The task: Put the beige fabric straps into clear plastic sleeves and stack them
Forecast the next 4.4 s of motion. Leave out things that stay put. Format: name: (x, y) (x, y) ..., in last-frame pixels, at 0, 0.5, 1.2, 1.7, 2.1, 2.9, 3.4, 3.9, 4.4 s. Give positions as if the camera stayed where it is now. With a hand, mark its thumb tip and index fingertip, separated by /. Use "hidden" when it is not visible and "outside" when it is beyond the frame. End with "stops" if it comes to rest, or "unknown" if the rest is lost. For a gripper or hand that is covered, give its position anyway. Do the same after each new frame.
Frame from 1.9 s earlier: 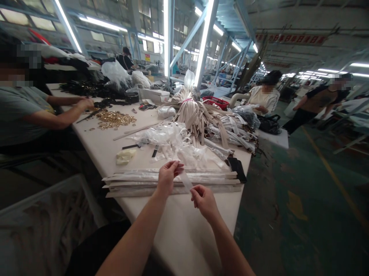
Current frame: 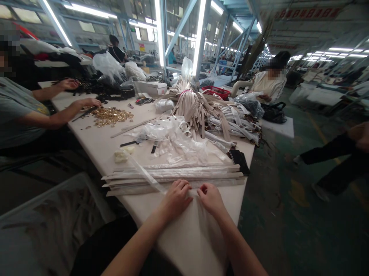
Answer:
clear plastic sleeve: (159, 186) (155, 172) (157, 171) (153, 171) (150, 173) (150, 175) (154, 175) (152, 174) (149, 174)
beige fabric strap: hidden hidden (201, 119) (199, 123) (200, 139) (216, 149) (218, 148) stops
left hand: (191, 197)/(194, 190) (193, 171)/(196, 170) (185, 171)/(190, 166) (186, 170)/(188, 163) (185, 169)/(187, 166) (187, 169)/(188, 175) (189, 173)/(190, 177) (187, 172)/(187, 173) (184, 171)/(184, 173)
right hand: (199, 190)/(201, 192) (203, 172)/(202, 167) (202, 131)/(204, 132) (204, 132)/(203, 131) (204, 162)/(201, 157) (194, 170)/(194, 167) (195, 168)/(197, 171) (196, 170)/(196, 166) (195, 170)/(196, 173)

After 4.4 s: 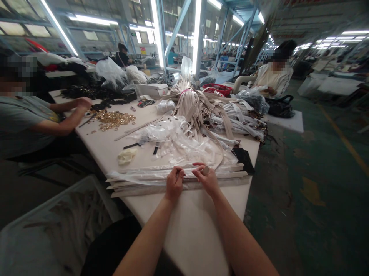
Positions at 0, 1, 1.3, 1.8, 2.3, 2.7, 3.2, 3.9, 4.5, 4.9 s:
clear plastic sleeve: (148, 176) (147, 183) (147, 183) (145, 183) (146, 183) (146, 184) (147, 184) (145, 176) (141, 177) (141, 176)
beige fabric strap: (220, 148) (220, 151) (221, 152) (221, 150) (223, 151) (224, 153) (224, 157) (217, 159) (216, 160) (218, 163)
left hand: (183, 172)/(184, 174) (191, 176)/(189, 180) (189, 176)/(188, 178) (188, 176)/(187, 178) (188, 176)/(187, 178) (189, 175)/(187, 178) (191, 179)/(192, 179) (186, 176)/(186, 178) (187, 176)/(187, 177) (181, 179)/(180, 174)
right hand: (194, 171)/(196, 174) (194, 172)/(195, 173) (191, 175)/(192, 175) (201, 169)/(197, 169) (199, 173)/(194, 171) (200, 173)/(194, 171) (198, 179)/(193, 180) (198, 176)/(195, 177) stops

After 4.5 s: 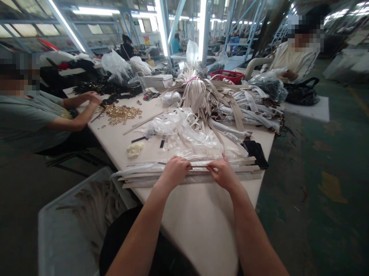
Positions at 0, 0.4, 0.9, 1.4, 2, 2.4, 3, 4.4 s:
beige fabric strap: (225, 153) (227, 157) (221, 158) (216, 162) (205, 163) (200, 162) (198, 162) (192, 164)
left hand: (193, 169)/(193, 171) (188, 172)/(187, 167) (184, 168)/(186, 166) (184, 166)/(185, 168) (190, 166)/(190, 168) (188, 165)/(189, 167) (191, 165)/(192, 165) (193, 168)/(193, 169)
right hand: (205, 168)/(203, 169) (207, 169)/(205, 171) (206, 167)/(206, 172) (207, 166)/(208, 172) (208, 166)/(202, 157) stops

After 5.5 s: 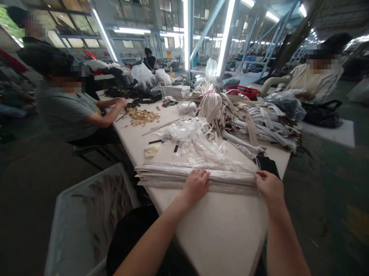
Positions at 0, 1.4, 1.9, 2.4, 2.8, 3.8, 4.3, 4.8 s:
beige fabric strap: (161, 126) (171, 115) (172, 126) (193, 153) (191, 159) (194, 164) (194, 166) (221, 170)
beige fabric strap: (159, 128) (169, 118) (164, 128) (176, 169) (176, 170) (188, 186) stops
clear plastic sleeve: hidden hidden hidden hidden hidden (220, 181) (211, 176) (205, 167)
left hand: (208, 181)/(210, 174) (158, 121)/(155, 122) (157, 139)/(154, 152) (210, 205)/(209, 207) (207, 201)/(212, 194) (210, 203)/(213, 190) (193, 188)/(192, 188) (190, 181)/(192, 180)
right hand: (257, 175)/(258, 173) (207, 170)/(203, 165) (205, 171)/(200, 171) (208, 185)/(206, 182) (215, 197)/(214, 192) (219, 198)/(215, 198) (216, 207)/(219, 204) (253, 181)/(251, 175)

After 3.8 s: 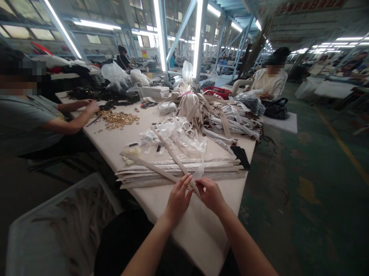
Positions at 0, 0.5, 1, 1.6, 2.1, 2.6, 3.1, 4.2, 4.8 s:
beige fabric strap: (176, 159) (177, 162) (199, 161) (175, 153) (177, 154) (176, 155) (176, 160) (177, 163) (174, 172)
clear plastic sleeve: (199, 170) (191, 167) (185, 159) (191, 161) (193, 162) (193, 163) (186, 168) (180, 173) (177, 175)
left hand: (192, 190)/(194, 178) (176, 179)/(175, 180) (173, 174)/(174, 173) (184, 175)/(183, 177) (186, 175)/(187, 177) (187, 177)/(188, 178) (178, 173)/(179, 174) (179, 181)/(184, 181) (182, 183)/(191, 184)
right hand: (199, 184)/(196, 185) (198, 193)/(200, 190) (223, 164)/(223, 160) (191, 172)/(189, 172) (188, 174)/(190, 178) (189, 174)/(191, 178) (190, 175)/(189, 176) (189, 181)/(187, 186) (187, 192)/(183, 193)

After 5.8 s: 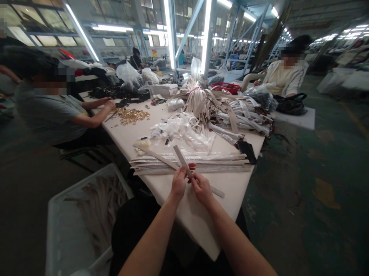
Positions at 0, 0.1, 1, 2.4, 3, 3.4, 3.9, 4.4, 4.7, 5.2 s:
beige fabric strap: (184, 163) (184, 162) (184, 158) (193, 162) (195, 165) (193, 174) (193, 173) (199, 169) (196, 167) (200, 166)
clear plastic sleeve: (182, 160) (182, 159) (182, 152) (190, 157) (183, 158) (179, 160) (178, 164) (186, 162) (185, 162) (182, 160)
left hand: (188, 168)/(195, 167) (187, 169)/(195, 167) (188, 170)/(195, 170) (197, 171)/(201, 168) (192, 166)/(199, 171) (189, 166)/(197, 166) (187, 166)/(198, 167) (202, 165)/(212, 168) (211, 171)/(217, 168) (165, 150)/(168, 148)
right hand: (193, 179)/(189, 181) (193, 178)/(189, 182) (193, 179)/(188, 177) (198, 176)/(193, 176) (196, 177)/(192, 179) (196, 177)/(192, 183) (199, 178)/(195, 184) (211, 173)/(207, 179) (213, 174)/(210, 177) (229, 178)/(231, 186)

